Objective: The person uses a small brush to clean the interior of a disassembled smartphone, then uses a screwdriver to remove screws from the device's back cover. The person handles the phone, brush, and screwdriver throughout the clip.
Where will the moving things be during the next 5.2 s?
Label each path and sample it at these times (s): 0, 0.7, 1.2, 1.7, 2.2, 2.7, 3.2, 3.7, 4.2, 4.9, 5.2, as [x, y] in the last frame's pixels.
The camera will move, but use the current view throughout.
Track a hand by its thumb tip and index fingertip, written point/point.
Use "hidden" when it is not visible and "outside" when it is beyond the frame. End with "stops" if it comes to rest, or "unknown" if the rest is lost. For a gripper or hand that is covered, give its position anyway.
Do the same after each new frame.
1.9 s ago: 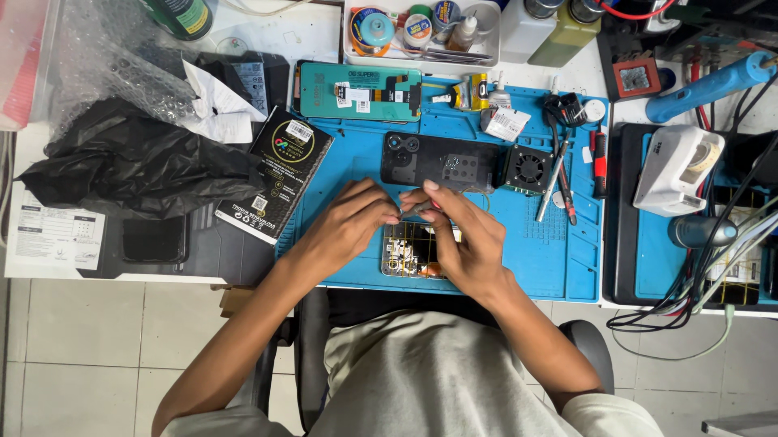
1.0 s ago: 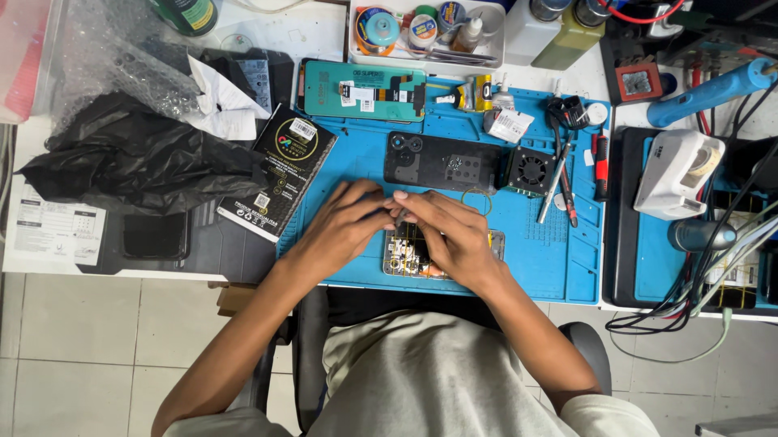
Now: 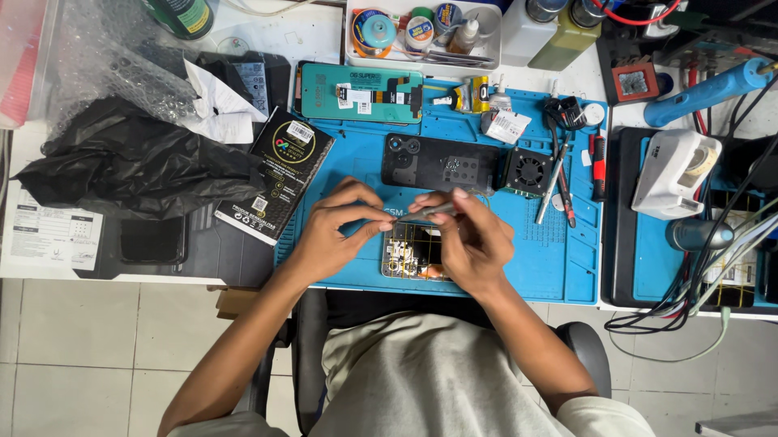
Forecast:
small silver screwdriver with red cap: [428, 211] [402, 218] [389, 220] [393, 223] [389, 231] [477, 195] [444, 207] [442, 219] [442, 222] [440, 231] [437, 232]
left hand: [389, 227]/[390, 219] [379, 231]/[389, 221] [372, 220]/[379, 209] [410, 175]/[421, 164] [437, 173]/[435, 169] [409, 196]/[406, 185] [404, 231]/[397, 208] [411, 240]/[407, 225] [412, 244]/[410, 224] [417, 242]/[418, 222] [415, 240]/[418, 222]
right hand: [439, 211]/[452, 189] [411, 218]/[408, 197] [398, 227]/[385, 207] [386, 233]/[392, 213] [383, 237]/[378, 218] [477, 194]/[509, 160] [447, 207]/[464, 180] [441, 220]/[454, 185] [445, 225]/[452, 197] [441, 234]/[447, 213] [434, 233]/[440, 213]

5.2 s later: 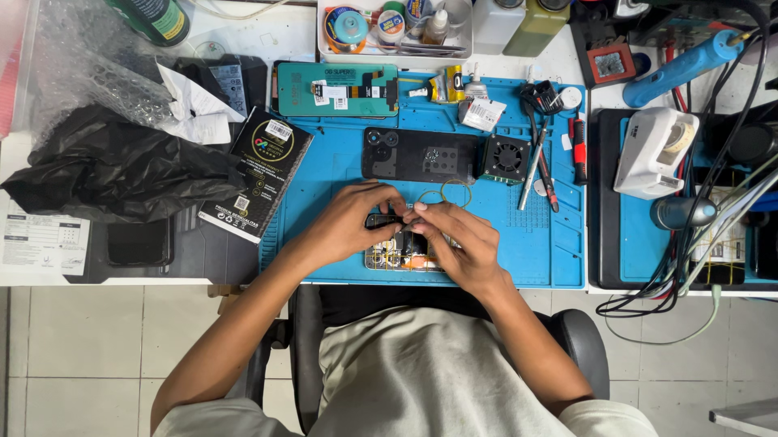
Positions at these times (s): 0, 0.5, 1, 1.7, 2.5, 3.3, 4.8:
small silver screwdriver with red cap: [413, 218] [418, 220] [409, 220] [402, 221] [404, 235] [519, 182] [386, 221]
left hand: [398, 230]/[400, 212] [397, 228]/[397, 210] [396, 229]/[398, 209] [396, 229]/[396, 211] [398, 166]/[397, 158] [412, 179]/[407, 171] [364, 234]/[359, 226]
right hand: [412, 220]/[414, 198] [423, 215]/[423, 195] [409, 218]/[408, 200] [398, 238]/[401, 207] [388, 243]/[399, 226] [534, 181]/[564, 155] [399, 213]/[400, 196]

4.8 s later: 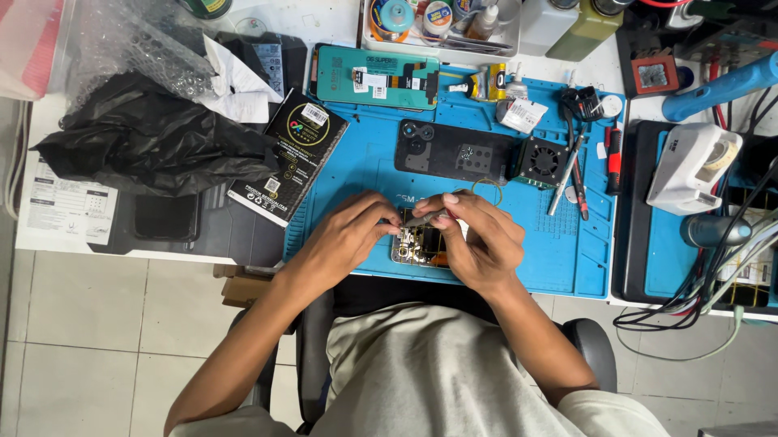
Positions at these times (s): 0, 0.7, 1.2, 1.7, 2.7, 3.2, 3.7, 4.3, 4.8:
small silver screwdriver with red cap: [425, 217] [406, 209] [405, 204] [435, 204] [430, 209] [431, 214] [421, 209] [412, 205] [413, 200]
right hand: [437, 210]/[445, 194] [411, 213]/[407, 191] [408, 205]/[404, 184] [445, 198]/[459, 174] [441, 202]/[447, 185] [439, 205]/[450, 191] [436, 203]/[431, 183] [420, 199]/[418, 180] [411, 205]/[407, 189]

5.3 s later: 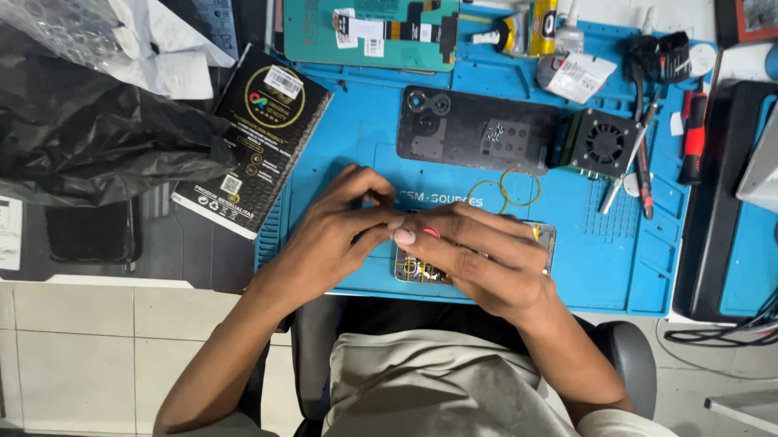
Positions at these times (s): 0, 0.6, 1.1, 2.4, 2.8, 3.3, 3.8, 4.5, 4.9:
small silver screwdriver with red cap: [425, 233] [407, 234] [405, 265] [541, 236] [539, 240] [528, 252] [487, 258] [466, 263] [497, 277]
left hand: [393, 235]/[403, 218] [394, 183]/[431, 159] [499, 131]/[497, 124] [434, 219]/[434, 148] [432, 228]/[425, 168] [433, 229]/[418, 172] [434, 260]/[435, 245] [432, 261]/[438, 243] [436, 270]/[437, 248]
right hand: [413, 245]/[408, 225] [404, 254]/[394, 234] [391, 277]/[379, 269] [562, 231]/[620, 216] [564, 233]/[616, 214] [550, 236]/[598, 233] [487, 252]/[511, 229] [459, 274]/[458, 264] [478, 277]/[501, 269]

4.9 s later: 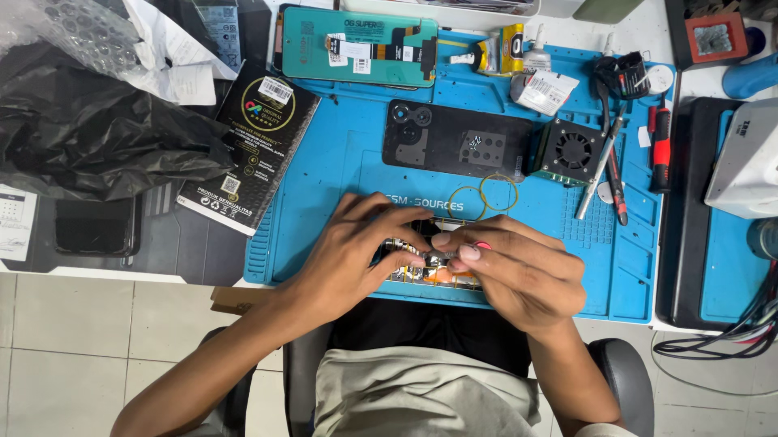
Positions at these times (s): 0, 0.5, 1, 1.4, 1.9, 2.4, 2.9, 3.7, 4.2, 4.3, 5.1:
small silver screwdriver with red cap: [464, 250] [480, 254] [483, 256] [474, 255] [448, 240] [444, 247] [449, 268] [442, 272] [438, 268] [460, 261] [444, 247]
left hand: [418, 261]/[418, 241] [419, 256]/[419, 210] [420, 257]/[422, 199] [419, 260]/[424, 207] [417, 258]/[431, 216] [411, 258]/[419, 246] [413, 256]/[431, 213] [464, 153]/[460, 156] [430, 174]/[430, 152] [411, 193]/[417, 182] [393, 245]/[389, 238]
right hand: [450, 253]/[466, 239] [473, 251]/[500, 239] [481, 252]/[512, 241] [466, 256]/[493, 241] [439, 249]/[443, 229] [431, 259]/[434, 241] [432, 284]/[429, 268] [428, 291]/[428, 276] [446, 282]/[431, 262] [476, 252]/[470, 234] [476, 229]/[476, 224]

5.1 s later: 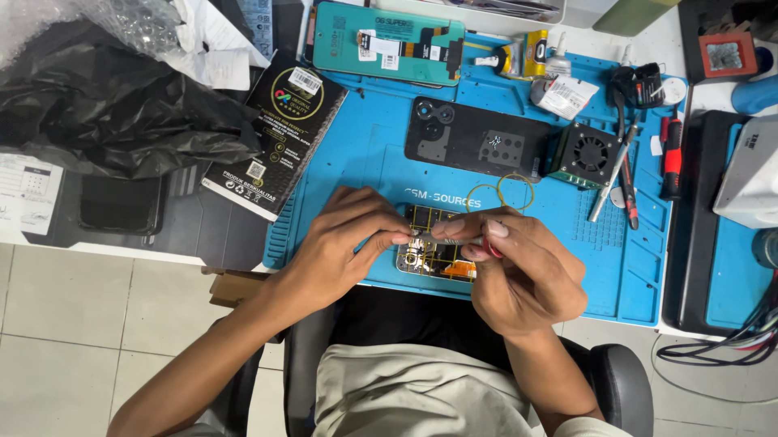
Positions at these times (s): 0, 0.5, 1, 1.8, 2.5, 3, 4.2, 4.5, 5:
small silver screwdriver with red cap: [459, 242] [450, 231] [419, 223] [394, 247] [400, 264] [403, 247] [455, 249] [449, 244] [423, 237]
left hand: [405, 242]/[401, 235] [403, 233]/[403, 231] [398, 241]/[400, 238] [413, 167]/[418, 159] [476, 148]/[472, 145] [399, 174]/[396, 169] [409, 253]/[407, 245] [412, 254]/[410, 250] [404, 252]/[419, 247]
right hand: [490, 227]/[495, 219] [487, 215]/[479, 204] [426, 219]/[424, 197] [404, 265]/[387, 252] [390, 277]/[391, 259] [403, 263]/[386, 241] [472, 239]/[478, 236] [464, 239]/[466, 227] [428, 239]/[430, 221]

